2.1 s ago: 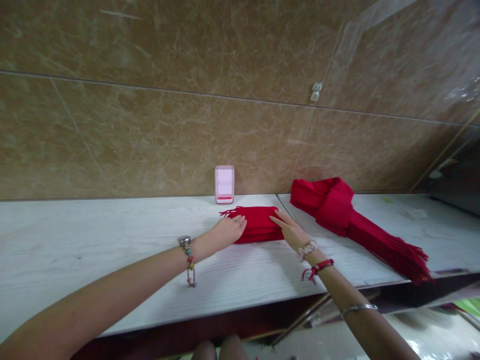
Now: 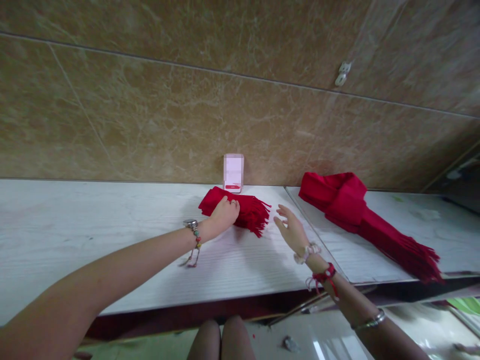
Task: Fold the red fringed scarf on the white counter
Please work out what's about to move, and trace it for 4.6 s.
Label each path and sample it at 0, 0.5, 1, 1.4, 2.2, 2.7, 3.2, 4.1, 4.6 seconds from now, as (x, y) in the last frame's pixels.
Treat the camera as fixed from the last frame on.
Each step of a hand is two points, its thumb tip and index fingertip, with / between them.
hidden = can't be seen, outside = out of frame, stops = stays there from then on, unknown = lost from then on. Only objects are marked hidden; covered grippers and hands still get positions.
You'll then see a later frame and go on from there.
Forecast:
red fringed scarf: (241, 210) (238, 209) (221, 210) (212, 209) (199, 216) (185, 222) (184, 222) (198, 222) (173, 222)
left hand: (234, 215)/(237, 206) (227, 210)/(231, 203) (190, 210)/(197, 200) (187, 211)/(195, 200) (101, 213)/(117, 201) (13, 238)/(47, 225) unknown
right hand: (272, 217)/(272, 205) (249, 224)/(252, 213) (276, 225)/(272, 215) (248, 219)/(248, 207) (278, 226)/(272, 215) (286, 225)/(280, 214) (234, 223)/(231, 211) (127, 220)/(129, 214) (61, 220)/(52, 214)

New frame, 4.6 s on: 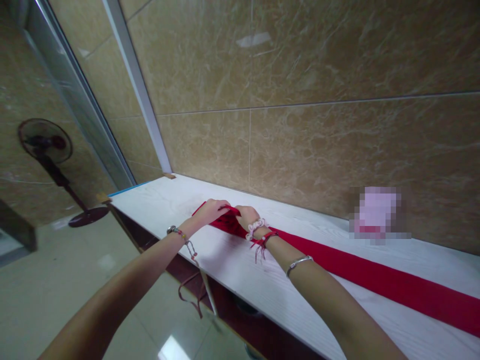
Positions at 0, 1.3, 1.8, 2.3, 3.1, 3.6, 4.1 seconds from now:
red fringed scarf: (307, 250) (347, 256) (312, 252) (300, 250) (370, 272) (366, 272) (341, 265)
left hand: (227, 210)/(230, 209) (220, 226)/(217, 214) (232, 215)/(230, 210) unknown
right hand: (236, 217)/(231, 211) outside outside outside outside outside outside

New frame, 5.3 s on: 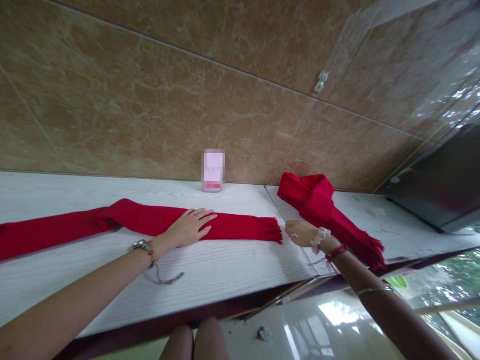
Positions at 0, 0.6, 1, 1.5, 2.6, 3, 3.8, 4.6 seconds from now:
red fringed scarf: (146, 218) (147, 219) (142, 218) (141, 218) (132, 217) (174, 227) (164, 228) (149, 228)
left hand: (210, 228)/(217, 218) (210, 228)/(217, 218) (210, 228)/(217, 217) (210, 228)/(216, 217) (210, 228)/(215, 217) (149, 218)/(155, 205) outside outside
right hand: (290, 236)/(284, 238) (281, 224)/(276, 227) (282, 236)/(278, 238) (286, 241)/(284, 244) (226, 235)/(229, 215) (264, 238)/(258, 221) (196, 247)/(186, 228) (206, 238)/(184, 231)

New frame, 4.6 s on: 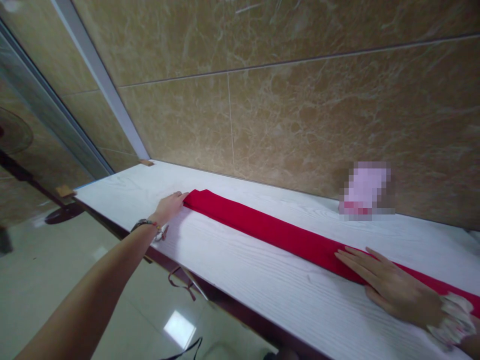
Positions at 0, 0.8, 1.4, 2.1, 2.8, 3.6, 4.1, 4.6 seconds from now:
red fringed scarf: (296, 240) (301, 241) (310, 243) (319, 245) (308, 243) (283, 231) (284, 231) (296, 232)
left hand: (181, 201)/(187, 195) (234, 223)/(255, 218) (255, 233)/(276, 229) (261, 239)/(275, 233) (271, 228)/(270, 220) (319, 259)/(329, 250) (340, 258)/(348, 247) (345, 267)/(374, 271)
right hand: (363, 281)/(334, 258) (401, 278)/(358, 258) (398, 278)/(359, 261) (427, 287)/(379, 259) outside/(446, 288) outside outside outside

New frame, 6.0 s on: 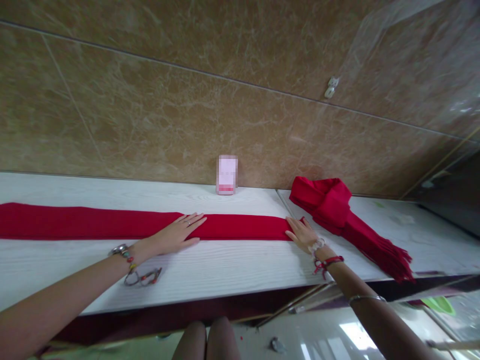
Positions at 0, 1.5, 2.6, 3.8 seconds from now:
red fringed scarf: (161, 222) (181, 224) (122, 223) (179, 225)
left hand: (198, 239)/(207, 221) (118, 234)/(133, 217) unknown
right hand: (285, 231)/(282, 220) (214, 241)/(208, 220) (134, 239)/(129, 226) (209, 221)/(208, 214)

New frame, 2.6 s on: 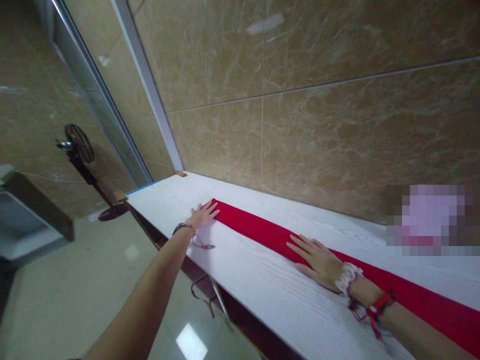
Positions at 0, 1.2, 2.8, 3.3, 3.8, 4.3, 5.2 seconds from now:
red fringed scarf: (281, 240) (342, 271) (390, 281) (390, 257) hidden (339, 266) (332, 257)
right hand: (293, 265)/(284, 245) (401, 293)/(383, 272) (429, 291)/(394, 255) (454, 324)/(419, 275) unknown

